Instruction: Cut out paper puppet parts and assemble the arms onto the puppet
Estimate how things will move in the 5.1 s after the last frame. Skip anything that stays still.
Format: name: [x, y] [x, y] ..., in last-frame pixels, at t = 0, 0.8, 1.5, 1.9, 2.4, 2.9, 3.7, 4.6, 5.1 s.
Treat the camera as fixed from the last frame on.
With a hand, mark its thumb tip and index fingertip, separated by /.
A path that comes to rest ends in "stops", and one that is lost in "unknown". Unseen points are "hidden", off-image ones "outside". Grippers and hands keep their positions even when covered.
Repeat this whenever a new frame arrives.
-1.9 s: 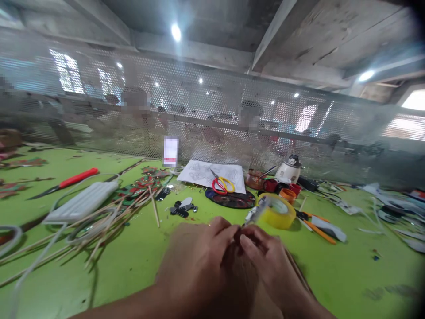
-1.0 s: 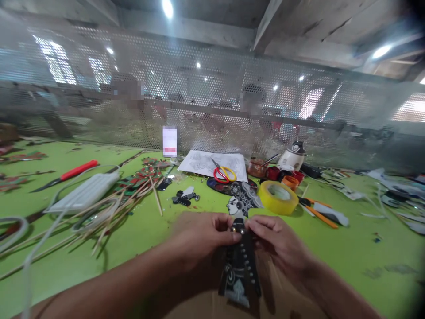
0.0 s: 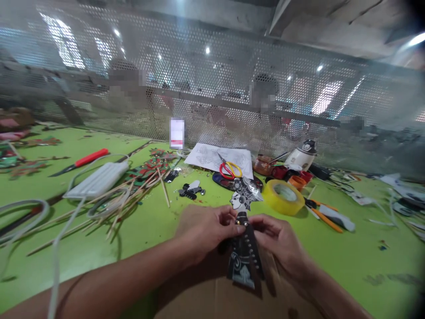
black and white paper puppet: [242, 232] [240, 239] [240, 237] [240, 237] [243, 238] [238, 222] [232, 220] [230, 231] [222, 224]
black dotted puppet arm piece: [255, 252] [248, 262] [255, 257] [253, 262] [257, 261] [248, 241] [262, 228] [240, 253] [223, 217]
left hand: [251, 229]/[241, 226] [249, 231]/[240, 231] [250, 228]/[240, 231] [250, 231]/[242, 229] [250, 232]/[244, 232] [242, 221]/[240, 223] [235, 218]/[233, 224] unknown
right hand: [247, 233]/[242, 226] [253, 231]/[244, 231] [247, 232]/[244, 222] [252, 231]/[247, 235] [252, 233]/[249, 242] [244, 226]/[247, 236] [257, 215]/[255, 217] [247, 231]/[239, 234] [250, 208]/[248, 216]

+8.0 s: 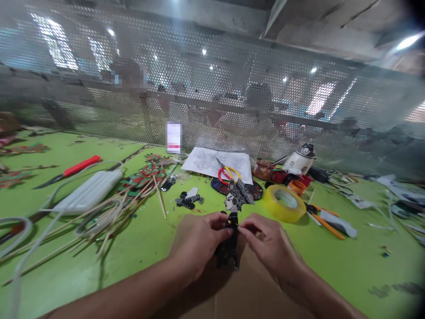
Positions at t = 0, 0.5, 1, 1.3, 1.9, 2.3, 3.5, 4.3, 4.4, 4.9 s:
black and white paper puppet: [232, 230] [234, 231] [235, 233] [235, 231] [217, 215] [209, 212] [210, 215] [214, 217] stops
black dotted puppet arm piece: [223, 227] [223, 227] [223, 227] [223, 227] [223, 227] [223, 227] [224, 225] [229, 213] [229, 215] [228, 223]
left hand: [236, 232]/[233, 222] [236, 233]/[240, 231] [239, 237]/[243, 229] [236, 231]/[241, 226] [218, 214]/[216, 214] [210, 212]/[210, 212] [208, 211]/[208, 213] [221, 210]/[217, 205] [221, 210]/[218, 205] [225, 213]/[220, 208]
right hand: [241, 228]/[240, 235] [242, 229]/[240, 237] [240, 227]/[241, 233] [241, 227]/[241, 232] [244, 231]/[246, 233] [243, 223]/[243, 224] [237, 223]/[228, 224] [239, 216]/[237, 218] [238, 218]/[236, 221] [243, 221]/[240, 218]

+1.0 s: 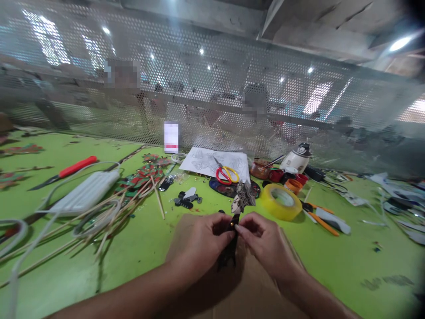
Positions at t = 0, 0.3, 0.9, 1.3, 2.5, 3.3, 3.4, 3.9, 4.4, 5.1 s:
black and white paper puppet: [233, 231] [233, 230] [215, 214] [207, 211] [208, 214] [212, 216] [212, 216] [211, 218] [225, 228] [226, 232]
black dotted puppet arm piece: [221, 226] [221, 226] [221, 226] [221, 226] [222, 224] [227, 212] [227, 214] [226, 221] [232, 243] [232, 248]
left hand: [237, 235]/[241, 227] [234, 230]/[238, 225] [216, 213]/[214, 213] [208, 212]/[208, 211] [206, 210]/[206, 212] [218, 209]/[215, 205] [219, 209]/[216, 204] [222, 212]/[218, 207] [234, 227]/[229, 224] [238, 228]/[231, 228]
right hand: [237, 226]/[239, 232] [238, 225]/[238, 230] [241, 229]/[243, 231] [241, 222]/[241, 223] [235, 222]/[226, 222] [237, 215]/[234, 217] [236, 217]/[234, 220] [241, 220]/[237, 217] [234, 225]/[232, 225] [235, 222]/[234, 224]

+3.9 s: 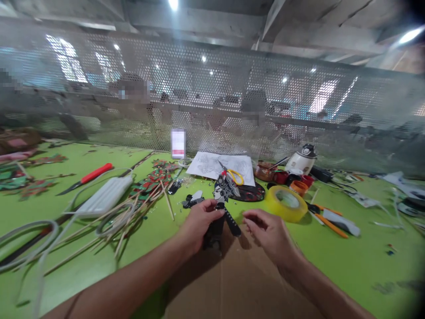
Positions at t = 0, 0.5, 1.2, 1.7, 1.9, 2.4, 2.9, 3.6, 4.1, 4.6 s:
black and white paper puppet: [218, 219] [231, 229] [232, 233] [233, 234] [233, 232] [233, 231] [233, 230] [234, 230] [234, 230] [235, 234]
black dotted puppet arm piece: [232, 222] [238, 243] [236, 248] [234, 249] [233, 249] [233, 248] [232, 247] [241, 240] [243, 246] [241, 249]
left hand: [228, 213]/[224, 209] [240, 227]/[234, 225] [243, 228]/[237, 229] [234, 230]/[232, 234] stops
right hand: [246, 221]/[243, 218] [239, 225]/[237, 226] [240, 223]/[239, 225] [240, 226]/[238, 225] [241, 226]/[239, 229] [243, 230]/[237, 232] [244, 230]/[240, 231] [243, 222]/[245, 226] [241, 233]/[243, 239] [240, 234]/[245, 239]

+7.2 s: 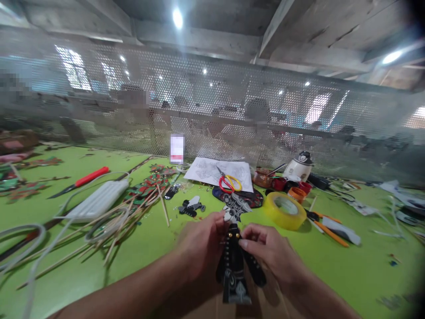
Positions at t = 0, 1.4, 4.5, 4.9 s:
left hand: [229, 213]/[235, 228] [244, 239]/[239, 239] unknown
right hand: [239, 243]/[244, 247] [239, 234]/[241, 244] [241, 239]/[237, 243] [239, 238]/[236, 239]

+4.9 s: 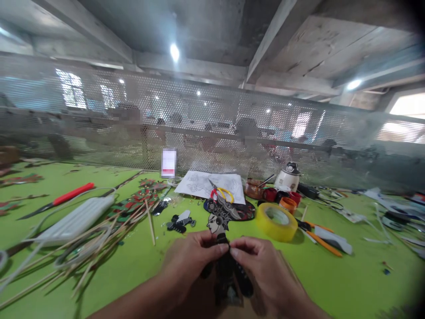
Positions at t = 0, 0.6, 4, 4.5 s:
black and white paper puppet: [223, 253] [222, 255] [225, 264] [232, 239]
black dotted puppet arm piece: [242, 276] [241, 276] [240, 285] [239, 255]
right hand: [229, 252]/[227, 254] [231, 251]/[228, 257] [230, 261]/[227, 262] [238, 238]/[235, 243]

